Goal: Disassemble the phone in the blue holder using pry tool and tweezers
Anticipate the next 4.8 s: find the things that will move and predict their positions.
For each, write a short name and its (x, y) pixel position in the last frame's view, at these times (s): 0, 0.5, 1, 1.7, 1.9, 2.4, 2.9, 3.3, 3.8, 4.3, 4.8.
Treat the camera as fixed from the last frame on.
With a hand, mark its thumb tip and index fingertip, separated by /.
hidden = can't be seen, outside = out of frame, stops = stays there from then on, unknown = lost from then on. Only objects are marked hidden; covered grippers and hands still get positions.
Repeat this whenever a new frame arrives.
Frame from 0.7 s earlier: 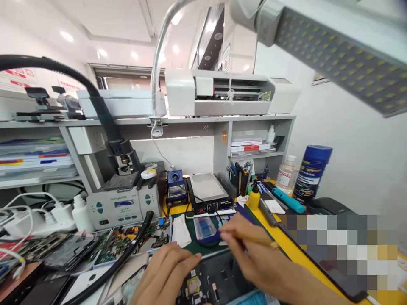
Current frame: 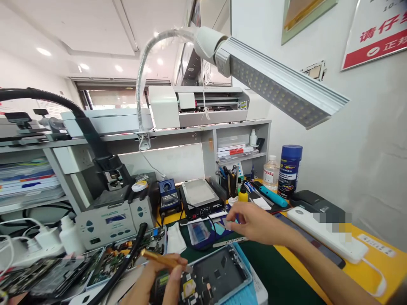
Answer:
gold-handled pry tool: (197, 247) (165, 258) (168, 262) (184, 270) (185, 271) (173, 273) (177, 271) (183, 270) (186, 270) (187, 271) (183, 268)
metal tweezers: (228, 241) (232, 241) (237, 212) (228, 236) (231, 235) (233, 223) (234, 231) (232, 236) (222, 253) (222, 254) (224, 255)
right hand: (225, 230)/(229, 229) (234, 241)/(231, 234) (233, 213)/(229, 209) (224, 259)/(226, 258) (224, 264)/(229, 264) (226, 250)/(236, 248) (230, 262)/(241, 260) (227, 264)/(236, 264) (209, 299)/(220, 287) (209, 297)/(221, 287) (209, 285)/(223, 291)

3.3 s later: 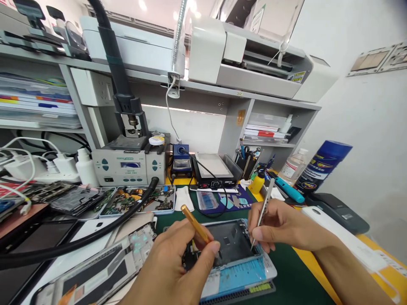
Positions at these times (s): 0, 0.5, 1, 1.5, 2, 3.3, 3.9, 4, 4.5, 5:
gold-handled pry tool: (199, 230) (201, 230) (202, 231) (200, 228) (201, 231) (210, 249) (208, 245) (207, 241) (211, 253) (210, 254)
metal tweezers: (262, 213) (246, 226) (246, 228) (248, 229) stops
left hand: (212, 240)/(211, 251) (213, 242)/(212, 255) (212, 245)/(213, 253) (208, 241)/(206, 257) (210, 247)/(208, 259) (210, 263)/(212, 267) (209, 261)/(210, 264) (209, 259)/(210, 265) (212, 265)/(212, 266) (212, 264)/(210, 269)
right hand: (250, 238)/(254, 240) (224, 262)/(234, 255) (224, 260)/(234, 255) (224, 250)/(236, 259) (225, 250)/(235, 260) (225, 249)/(235, 261) (224, 247)/(235, 259) (224, 247)/(234, 258) (225, 246)/(237, 260) (226, 247)/(238, 261)

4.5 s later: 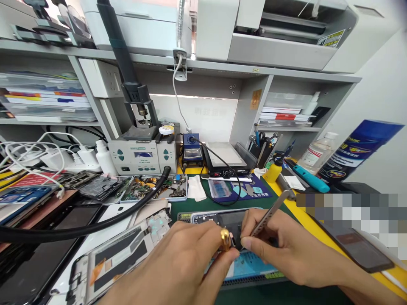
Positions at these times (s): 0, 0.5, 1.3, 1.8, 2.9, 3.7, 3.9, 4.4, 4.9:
metal tweezers: (265, 219) (267, 220) (264, 219) (265, 221) (268, 224) (271, 228) stops
right hand: (240, 234)/(253, 248) (242, 234)/(254, 249) (241, 235)/(254, 248) (243, 235)/(253, 248) (241, 237)/(249, 251) (242, 242)/(250, 255) (243, 245)/(250, 257) (244, 247)/(251, 259) (242, 245)/(248, 256)

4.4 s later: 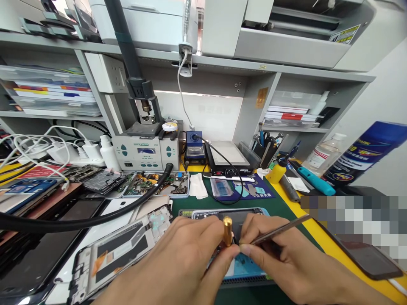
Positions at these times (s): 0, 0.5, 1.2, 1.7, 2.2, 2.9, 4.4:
gold-handled pry tool: (228, 233) (228, 230) (230, 231) (223, 226) (224, 225) (221, 222) (219, 219)
metal tweezers: (275, 232) (274, 230) (273, 233) (270, 233) (269, 232) (269, 224) (268, 230)
left hand: (230, 250)/(229, 251) (229, 247)/(228, 249) (230, 251)/(226, 254) (227, 243)/(226, 247) (227, 245)/(227, 247) (226, 242)/(226, 246) (225, 238)/(227, 245)
right hand: (245, 246)/(252, 258) (243, 244)/(249, 256) (240, 247)/(241, 258) (238, 247)/(240, 258) (237, 246)/(236, 256) (236, 238)/(236, 252) (237, 244)/(236, 256)

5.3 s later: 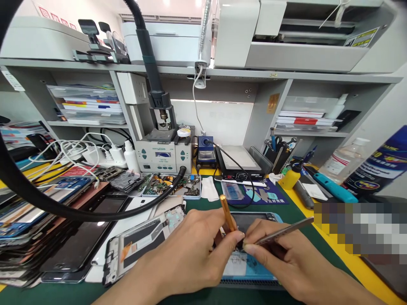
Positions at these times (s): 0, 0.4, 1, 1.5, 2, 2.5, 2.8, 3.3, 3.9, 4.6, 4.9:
metal tweezers: (279, 233) (279, 233) (280, 239) (280, 240) (284, 243) (281, 239) (280, 237) (282, 239) (283, 241) (280, 238) (278, 238)
left hand: (237, 233)/(237, 241) (236, 236)/(232, 246) (237, 237)/(235, 245) (236, 236)/(233, 245) (236, 236)/(233, 244) (239, 240)/(234, 245) (241, 239)/(233, 243) (239, 238)/(234, 242) (240, 238)/(233, 243) (241, 232)/(227, 245) (239, 229)/(230, 245)
right hand: (248, 244)/(248, 259) (238, 249)/(239, 244) (244, 247)/(242, 257) (244, 249)/(242, 259) (243, 251)/(242, 259) (244, 247)/(243, 259) (245, 246)/(242, 257) (244, 246)/(242, 256) (245, 250)/(242, 260) (244, 246)/(241, 256) (244, 248)/(243, 256)

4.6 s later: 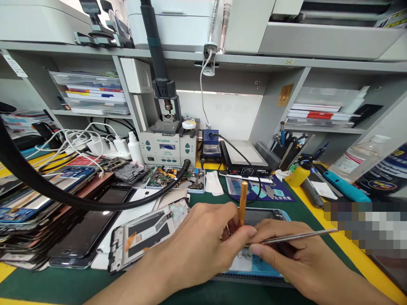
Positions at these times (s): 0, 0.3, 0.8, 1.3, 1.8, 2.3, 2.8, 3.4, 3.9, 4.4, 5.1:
gold-handled pry tool: (242, 207) (240, 208) (239, 209) (245, 206) (244, 204) (244, 204) (244, 206) (237, 206) (233, 205) (235, 207) (237, 205)
metal tweezers: (293, 236) (290, 236) (284, 240) (287, 232) (288, 235) (290, 236) (290, 236) (282, 237) (278, 237) (281, 236) (286, 235)
left hand: (250, 228)/(235, 241) (248, 225)/(238, 241) (253, 225)/(243, 240) (249, 226)/(233, 243) (250, 223)/(231, 240) (251, 222)/(237, 241) (253, 227)/(246, 240) (250, 225)/(238, 243) (243, 223)/(239, 229) (251, 227)/(240, 238) (251, 222)/(249, 230)
right hand: (253, 243)/(248, 252) (253, 244)/(251, 253) (254, 247)/(251, 252) (252, 241)/(247, 247) (251, 243)/(247, 250) (250, 244)/(248, 253) (252, 244)/(248, 252) (252, 250)/(247, 248) (253, 254)/(246, 248) (253, 254)/(248, 249) (250, 243)/(247, 248)

